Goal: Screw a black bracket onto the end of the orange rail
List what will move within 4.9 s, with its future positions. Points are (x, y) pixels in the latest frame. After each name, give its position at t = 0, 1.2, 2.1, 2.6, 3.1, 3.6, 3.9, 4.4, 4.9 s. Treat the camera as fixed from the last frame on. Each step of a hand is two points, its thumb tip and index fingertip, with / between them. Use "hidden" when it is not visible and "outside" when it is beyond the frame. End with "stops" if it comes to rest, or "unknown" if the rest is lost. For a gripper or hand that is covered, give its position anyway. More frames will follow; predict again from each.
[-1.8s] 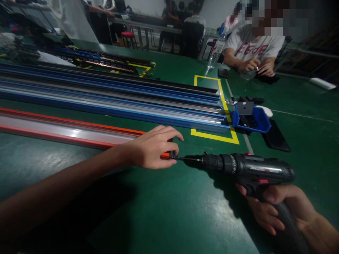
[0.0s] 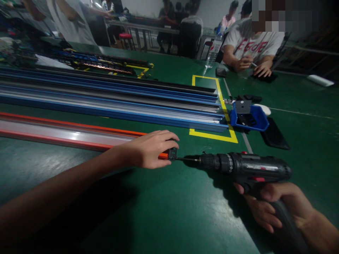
orange rail: (84, 136) (85, 136) (83, 135) (83, 136) (83, 136) (91, 137) (98, 139) (84, 137) (82, 136)
left hand: (170, 163)/(178, 151) (170, 161)/(179, 146) (170, 161)/(174, 149) (170, 161)/(173, 149) (170, 160)/(173, 149) (170, 161)/(171, 152) (171, 162)/(170, 159) stops
right hand: (263, 196)/(243, 192) (261, 197)/(237, 188) (253, 190)/(242, 193) (254, 189)/(243, 195) (254, 191)/(243, 193) (255, 191)/(241, 193) (262, 196)/(240, 193) (259, 188)/(234, 188) (251, 184)/(239, 189)

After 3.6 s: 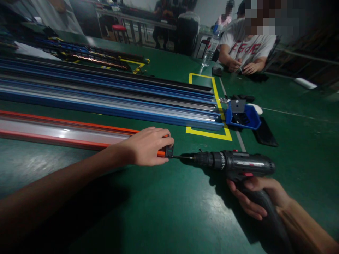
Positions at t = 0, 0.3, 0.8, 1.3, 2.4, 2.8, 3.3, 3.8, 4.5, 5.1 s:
orange rail: (82, 135) (91, 137) (74, 134) (71, 134) (68, 134) (82, 136) (73, 134) stops
left hand: (167, 158)/(168, 150) (167, 159)/(167, 156) (167, 159)/(168, 159) (166, 159)/(167, 158) (165, 159)/(169, 154) (165, 159)/(169, 153) (166, 158)/(172, 146) stops
right hand: (246, 185)/(234, 188) (253, 190)/(233, 188) (250, 183)/(228, 183) (243, 179)/(232, 184) (246, 185)/(235, 189) stops

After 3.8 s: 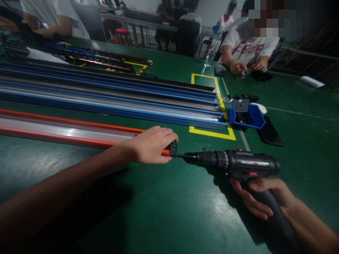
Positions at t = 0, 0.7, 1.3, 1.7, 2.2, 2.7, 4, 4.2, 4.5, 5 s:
black cordless drill: (248, 169) (248, 169) (247, 169) (247, 168) (247, 168) (247, 168) (248, 168) (246, 167) (239, 160) (234, 151)
orange rail: (85, 133) (84, 133) (85, 133) (87, 134) (86, 133) (86, 134) (87, 133) (87, 132) (77, 126) (68, 117)
black end bracket: (173, 149) (173, 149) (173, 149) (173, 149) (173, 151) (173, 151) (173, 151) (172, 149) (168, 145) (167, 139)
left hand: (170, 157)/(175, 144) (170, 156)/(175, 145) (171, 156)/(175, 145) (175, 159)/(179, 144) (177, 144)/(175, 146) (177, 145)/(175, 146) (175, 145)/(171, 145) (173, 143)/(169, 144) (169, 138)/(165, 141) (167, 132)/(165, 134)
right hand: (251, 186)/(240, 187) (251, 186)/(239, 187) (251, 186)/(238, 187) (253, 187)/(233, 184) (252, 185)/(237, 187) (251, 185)/(236, 187) (251, 184)/(236, 186) (249, 185)/(235, 186) (242, 176)/(229, 176) (236, 166)/(224, 167)

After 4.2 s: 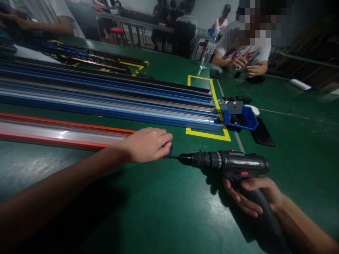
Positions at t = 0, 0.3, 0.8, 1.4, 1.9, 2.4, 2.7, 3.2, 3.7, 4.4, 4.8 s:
black cordless drill: (240, 168) (233, 161) (228, 152) stops
orange rail: (81, 135) (70, 129) (60, 119) (65, 122) (72, 124) (67, 124) (67, 124) (68, 125) (77, 126) (81, 126) (82, 126)
black end bracket: (169, 151) (165, 147) (164, 141) stops
left hand: (170, 145)/(166, 146) (165, 140)/(162, 142) (164, 134)/(162, 136) (166, 130)/(165, 132) (163, 132)/(160, 135) (163, 132)/(160, 134) (164, 132)/(161, 134) stops
right hand: (243, 185)/(230, 186) (236, 176)/(224, 177) (231, 167)/(220, 168) (230, 165)/(219, 169) (230, 166)/(221, 169) (230, 166)/(220, 169) (230, 166)/(220, 168) stops

